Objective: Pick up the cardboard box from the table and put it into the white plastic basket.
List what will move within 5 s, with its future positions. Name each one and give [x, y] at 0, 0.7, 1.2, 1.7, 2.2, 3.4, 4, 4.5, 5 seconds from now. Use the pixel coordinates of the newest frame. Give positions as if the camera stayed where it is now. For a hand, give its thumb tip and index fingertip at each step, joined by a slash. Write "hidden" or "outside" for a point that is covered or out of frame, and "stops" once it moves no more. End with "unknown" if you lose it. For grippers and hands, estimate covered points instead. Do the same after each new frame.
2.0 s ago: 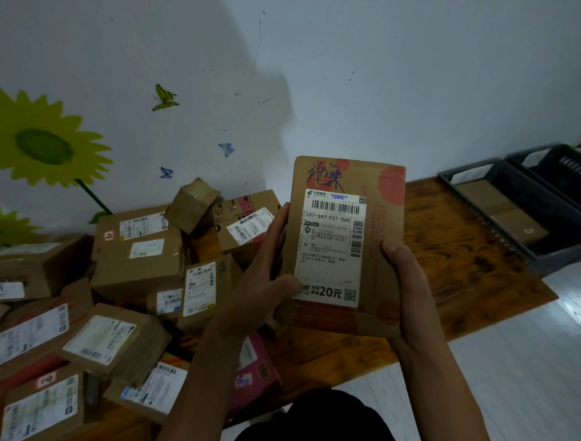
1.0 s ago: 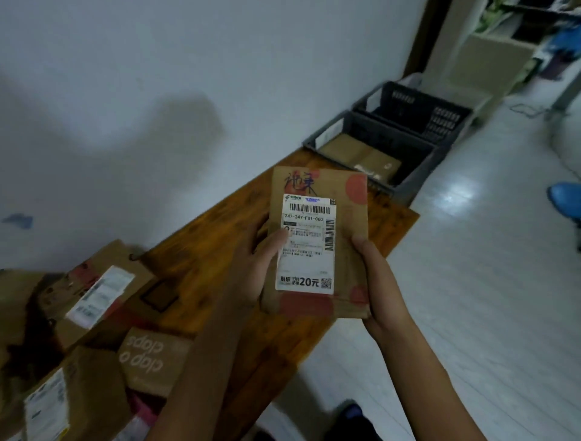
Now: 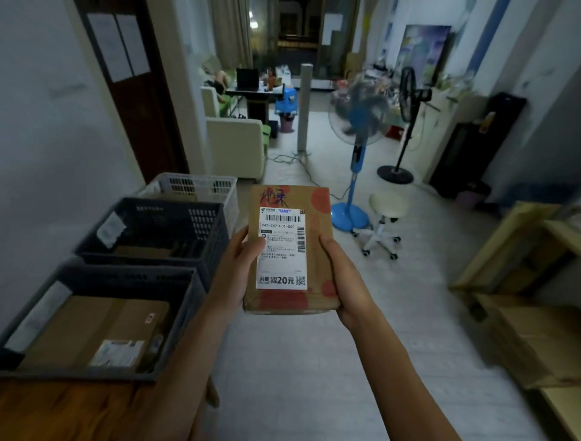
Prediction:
flat cardboard box with red dots: [290, 249] [302, 142] [278, 114] [228, 118] [200, 133] [175, 168] [173, 176] [178, 174] [185, 191]
left hand: [266, 240]/[268, 228] [289, 136]/[284, 132] [267, 111]/[262, 110] [218, 114]/[214, 116] [196, 131]/[183, 131] [193, 168]/[174, 169] [192, 178]/[172, 178] [182, 168]/[167, 172] [210, 188]/[192, 188]
right hand: [322, 235]/[303, 235] [318, 132]/[310, 137] [289, 104]/[284, 110] [235, 112]/[232, 118] [199, 126]/[198, 132] [177, 162]/[179, 166] [179, 170]/[177, 169] [192, 169]/[190, 171] [192, 167]/[190, 172]

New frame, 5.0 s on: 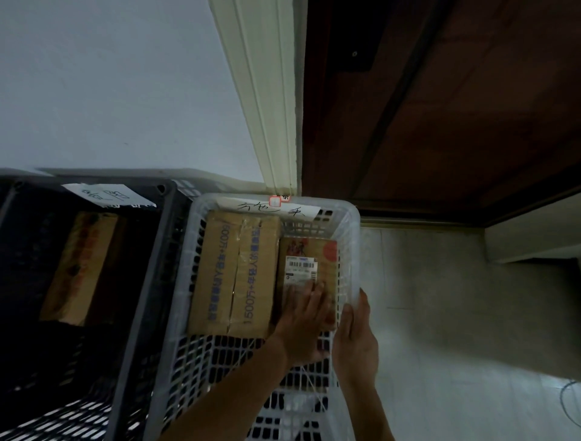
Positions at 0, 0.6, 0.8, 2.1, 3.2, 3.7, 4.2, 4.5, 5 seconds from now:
flat cardboard box with red dots: [308, 277] [307, 274] [309, 275] [311, 269] [308, 264] [310, 261] [308, 265] stops
left hand: [327, 352]/[325, 294] [313, 311]/[311, 267] [295, 312]/[300, 266] [292, 301]/[289, 266] [276, 309]/[273, 278] [276, 307]/[273, 282] [275, 296]/[269, 267] [265, 288]/[255, 251] [241, 294]/[212, 233]
right hand: [348, 305]/[357, 289] [330, 305]/[347, 286] [294, 318]/[311, 288] [291, 298]/[309, 267] [287, 288]/[310, 267] [294, 281]/[307, 267] [294, 310]/[300, 277] [296, 292]/[306, 265] [298, 280]/[303, 236]

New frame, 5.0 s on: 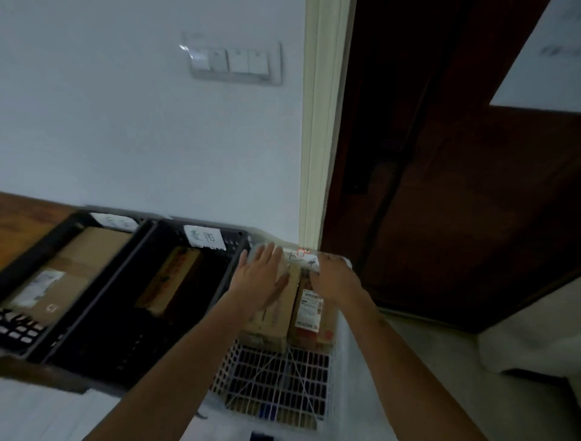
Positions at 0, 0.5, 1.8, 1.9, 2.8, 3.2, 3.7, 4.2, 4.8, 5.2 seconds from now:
left hand: [288, 270]/[278, 244] [143, 173]/[120, 118] unknown
right hand: [314, 273]/[318, 257] [198, 163]/[219, 125] outside outside outside outside outside outside outside outside

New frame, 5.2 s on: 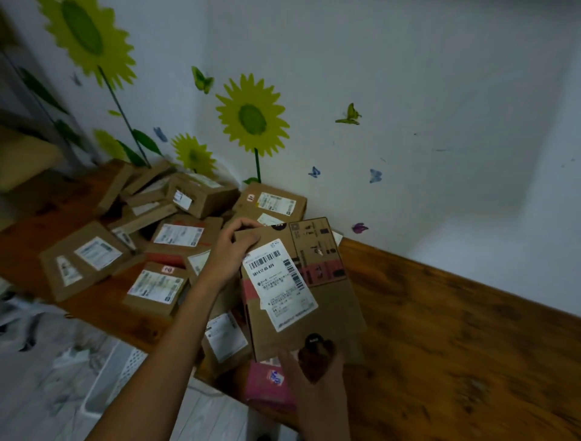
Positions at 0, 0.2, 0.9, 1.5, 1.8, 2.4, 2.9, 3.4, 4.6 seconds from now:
cardboard box with pink and black stripes: [300, 289] [299, 289] [284, 284] [302, 278] [304, 279] [309, 284] [315, 284] [315, 284] [323, 276]
left hand: [262, 233]/[262, 232] [259, 233]/[262, 230] [224, 246]/[229, 234] [214, 234]/[220, 212] [219, 240]/[223, 213] [219, 262]/[226, 214] [235, 265]/[231, 222] [234, 286]/[235, 228] [249, 307]/[241, 221]
right hand: [279, 349]/[327, 334] [343, 301]/[371, 300] [301, 297]/[317, 272] [315, 322]/[339, 274] [317, 329]/[341, 279] [325, 329]/[343, 287] [336, 320]/[355, 290] [336, 324]/[354, 291] [348, 324]/[366, 285]

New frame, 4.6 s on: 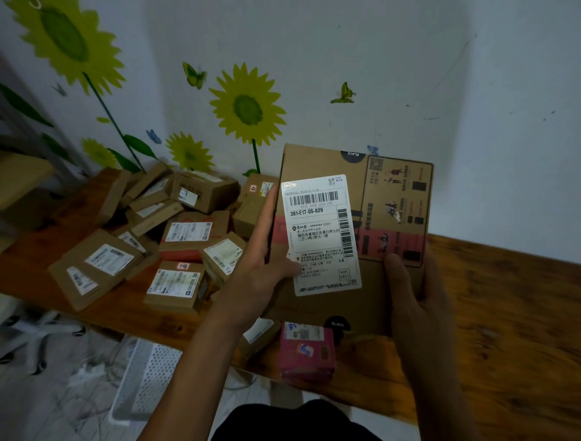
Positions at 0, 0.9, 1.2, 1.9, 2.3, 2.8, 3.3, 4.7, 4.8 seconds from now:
cardboard box with pink and black stripes: [349, 241] [349, 248] [348, 250] [349, 246] [345, 257] [349, 255] [377, 288] outside hidden
left hand: [300, 262]/[279, 187] [303, 259]/[275, 191] [295, 236]/[279, 192] [309, 256]/[297, 219] [312, 232]/[306, 206] [312, 250]/[297, 215] [337, 271]/[338, 250] outside unknown
right hand: [395, 262]/[399, 233] [396, 267]/[398, 238] [392, 270]/[396, 241] [374, 287]/[399, 244] [407, 235]/[391, 251] [387, 265]/[395, 254] [415, 309]/[426, 292] unknown

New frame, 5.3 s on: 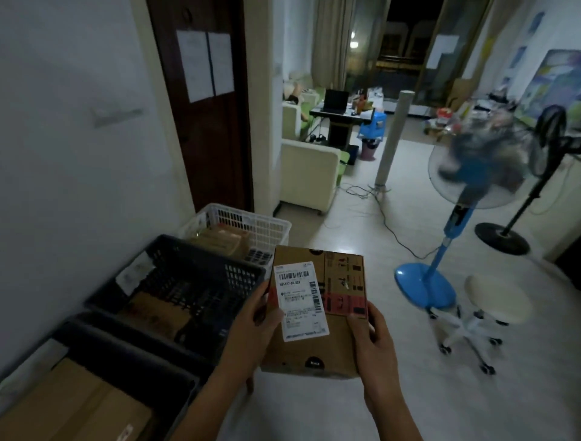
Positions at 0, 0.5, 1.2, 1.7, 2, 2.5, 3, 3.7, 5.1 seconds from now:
cardboard box with pink and black stripes: [315, 311] [281, 191] [247, 203] [256, 215] [256, 210] [243, 197] [261, 213] [253, 215] [252, 240]
left hand: [281, 307]/[277, 278] [264, 195]/[251, 183] [241, 209]/[229, 206] [250, 221]/[243, 220] [247, 212]/[245, 217] [240, 204]/[237, 206] [253, 221]/[254, 226] [244, 220]/[245, 229] [261, 240]/[249, 253]
right hand: [354, 308]/[360, 295] [298, 184]/[298, 178] [250, 194]/[246, 196] [255, 208]/[253, 208] [253, 199]/[254, 207] [254, 193]/[252, 192] [259, 204]/[260, 210] [252, 203]/[260, 211] [258, 237]/[244, 229]

